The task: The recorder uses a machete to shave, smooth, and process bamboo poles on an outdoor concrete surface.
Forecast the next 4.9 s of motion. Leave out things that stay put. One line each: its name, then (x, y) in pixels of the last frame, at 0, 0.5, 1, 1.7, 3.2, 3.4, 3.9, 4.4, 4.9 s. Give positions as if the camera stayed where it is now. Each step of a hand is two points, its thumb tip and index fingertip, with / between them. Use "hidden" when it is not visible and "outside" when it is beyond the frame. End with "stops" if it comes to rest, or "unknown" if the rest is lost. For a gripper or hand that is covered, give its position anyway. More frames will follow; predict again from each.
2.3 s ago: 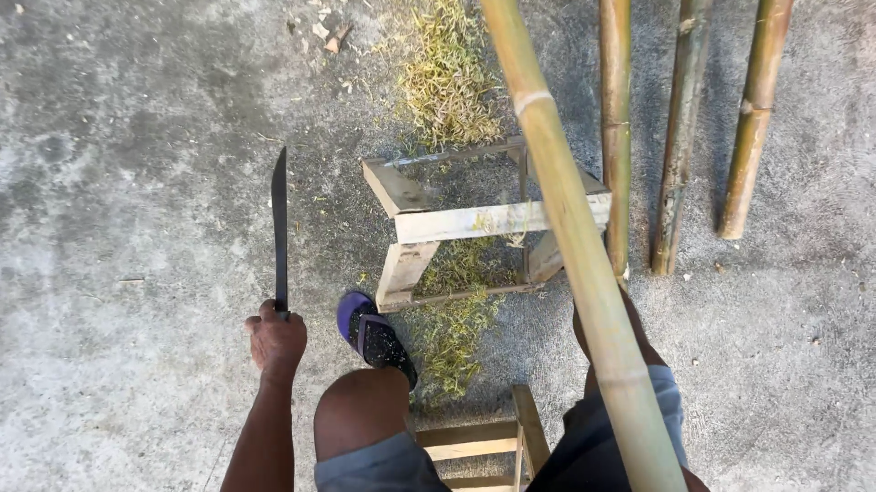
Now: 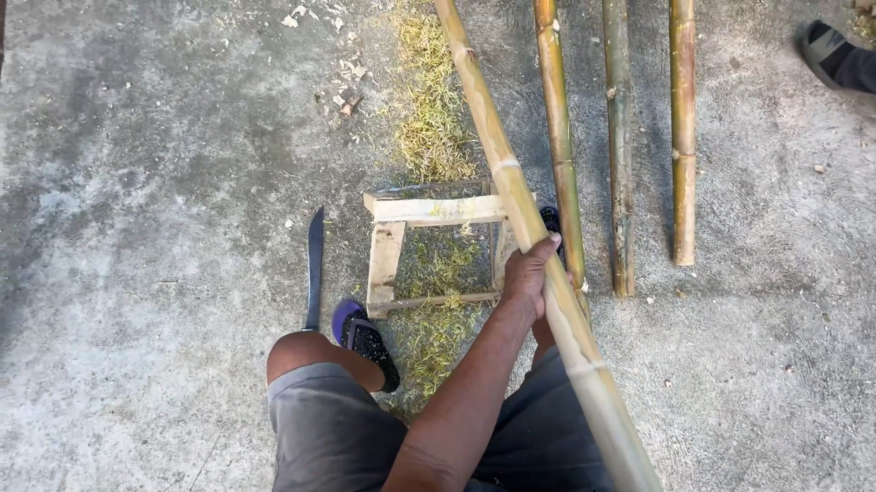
pale yellow shaved bamboo pole: (512, 184) (495, 172) (428, 143) (252, 73) (267, 131) (269, 77) stops
left hand: (553, 237)/(549, 244) (542, 262)/(538, 264) (466, 197)/(455, 194) (286, 205)/(273, 199) (267, 272)/(249, 266) (289, 270)/(291, 268) (469, 302)/(462, 290) (407, 322)/(393, 294) (428, 331)/(425, 323)

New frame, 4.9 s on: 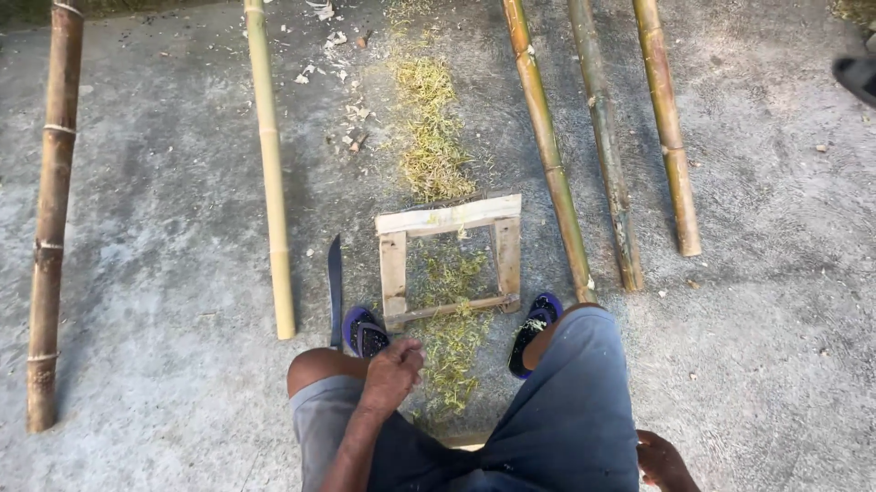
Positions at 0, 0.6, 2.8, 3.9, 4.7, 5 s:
green and tan bamboo pole: (546, 144) (546, 144) (555, 148) (475, 105) (442, 105) (445, 107)
left hand: (424, 355)/(423, 348) (455, 349)/(448, 344) unknown
right hand: (630, 443)/(628, 433) (601, 358)/(600, 349) (582, 289)/(599, 271) (463, 238)/(473, 222) (466, 217)/(478, 199) (469, 349)/(476, 335)

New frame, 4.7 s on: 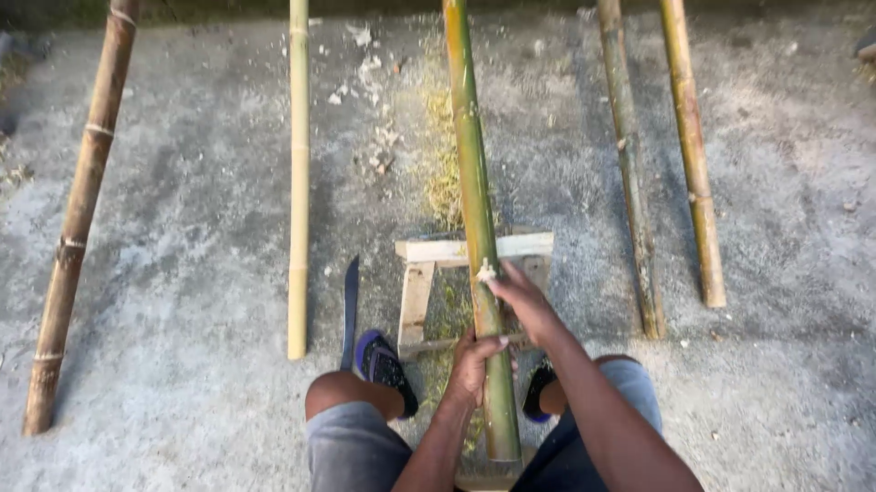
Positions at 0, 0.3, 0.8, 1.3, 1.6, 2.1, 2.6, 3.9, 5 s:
green and tan bamboo pole: (472, 171) (475, 172) (472, 193) (466, 194) (469, 192) (474, 196) (478, 208) (492, 199) (487, 187)
small wooden sawhorse: (465, 265) (465, 265) (465, 265) (465, 265) (465, 265) (465, 265) (465, 265) (483, 268) (478, 258)
left hand: (505, 341)/(492, 323) (491, 334)/(498, 334) (514, 403)/(487, 382) (505, 396)/(490, 379) (505, 391)/(491, 375) (511, 392)/(489, 378) (469, 369)/(469, 369) (460, 274)/(464, 246) (459, 271)/(463, 262)
right hand: (490, 281)/(500, 262) (484, 420)/(489, 402) (476, 432)/(503, 403) (477, 428)/(483, 406) (475, 425)/(485, 402) (471, 425)/(487, 390) (475, 439)/(473, 405) (490, 421)/(505, 391) (478, 364)/(500, 328)

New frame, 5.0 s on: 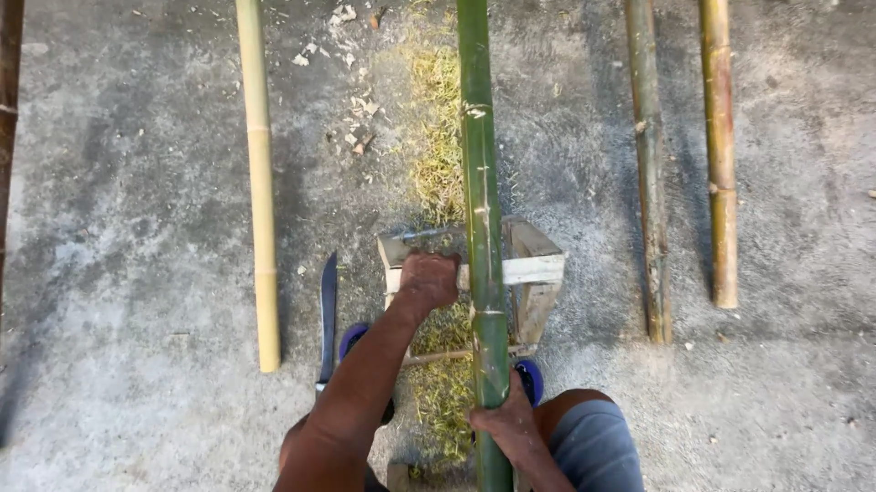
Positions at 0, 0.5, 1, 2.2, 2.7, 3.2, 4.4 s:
green and tan bamboo pole: (480, 184) (487, 146) (477, 162) (473, 229) (453, 157) (468, 157) (457, 244)
small wooden sawhorse: (468, 277) (471, 216) (455, 122) (455, 268) stops
left hand: (445, 287)/(450, 273) (434, 224)/(446, 219) (424, 124)/(434, 111) (478, 413)/(470, 410) unknown
right hand: (468, 411)/(493, 357) (476, 444)/(496, 384) (475, 445)/(497, 402) (475, 423)/(477, 401) (498, 358)/(491, 348) (483, 388)/(478, 372) (465, 431)/(470, 402)

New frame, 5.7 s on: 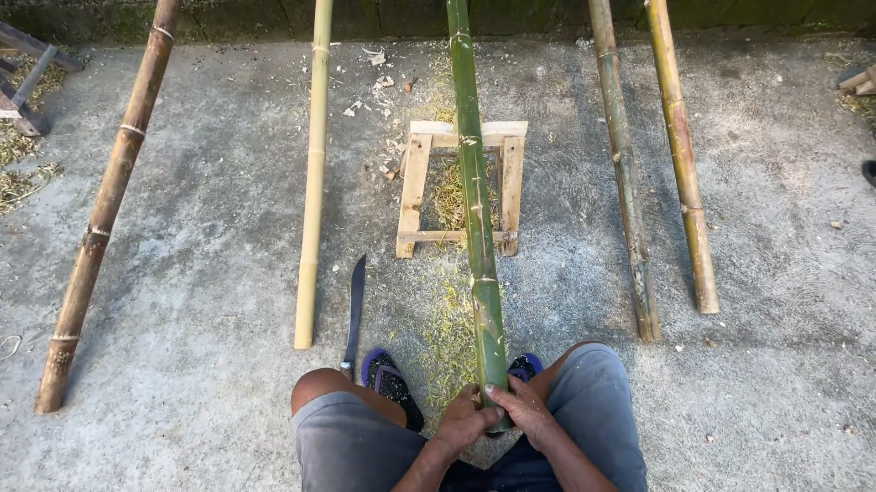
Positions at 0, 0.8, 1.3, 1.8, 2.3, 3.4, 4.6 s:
green and tan bamboo pole: (471, 157) (483, 158) (483, 158) (483, 158) (483, 158) (483, 158) (479, 177)
left hand: (501, 415)/(482, 392) (536, 313)/(526, 289) (497, 279)/(508, 278) (485, 291)/(481, 323) (542, 425)/(537, 420) (474, 384)/(482, 370) (508, 425)/(478, 408)
right hand: (488, 387)/(492, 379) (540, 288)/(486, 279) (493, 295)/(490, 262) (560, 314)/(553, 297) (515, 382)/(481, 367) (544, 400)/(538, 373) (561, 384)/(569, 366)

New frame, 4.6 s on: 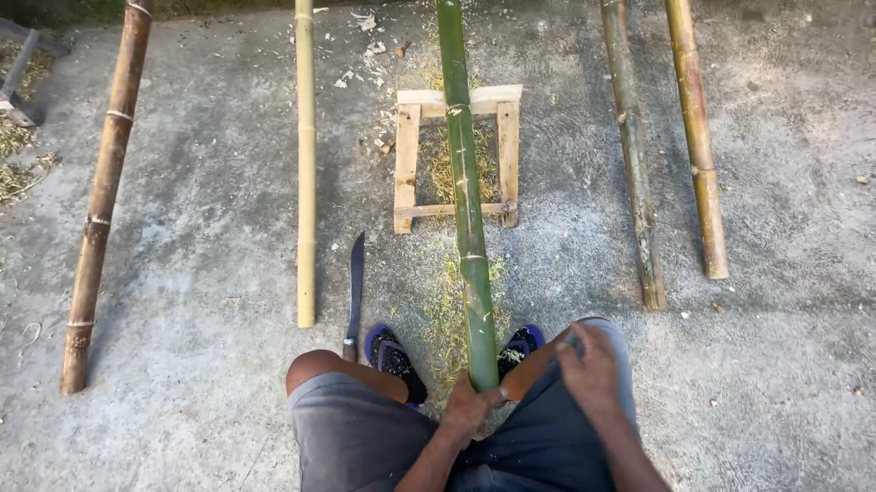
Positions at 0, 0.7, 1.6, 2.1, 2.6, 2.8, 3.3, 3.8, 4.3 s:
left hand: (504, 388)/(476, 372) (493, 401)/(489, 383) (501, 409)/(490, 390) (504, 407)/(485, 377) (501, 409)/(489, 387) (504, 407)/(478, 381) (502, 411)/(482, 383) (503, 408)/(486, 381) (494, 396)/(474, 372)
right hand: (558, 347)/(567, 329) (478, 375)/(475, 357) (475, 370)/(474, 355) (472, 372)/(480, 354) (470, 380)/(477, 365) (469, 379)/(476, 366) (470, 376)/(477, 364) stops

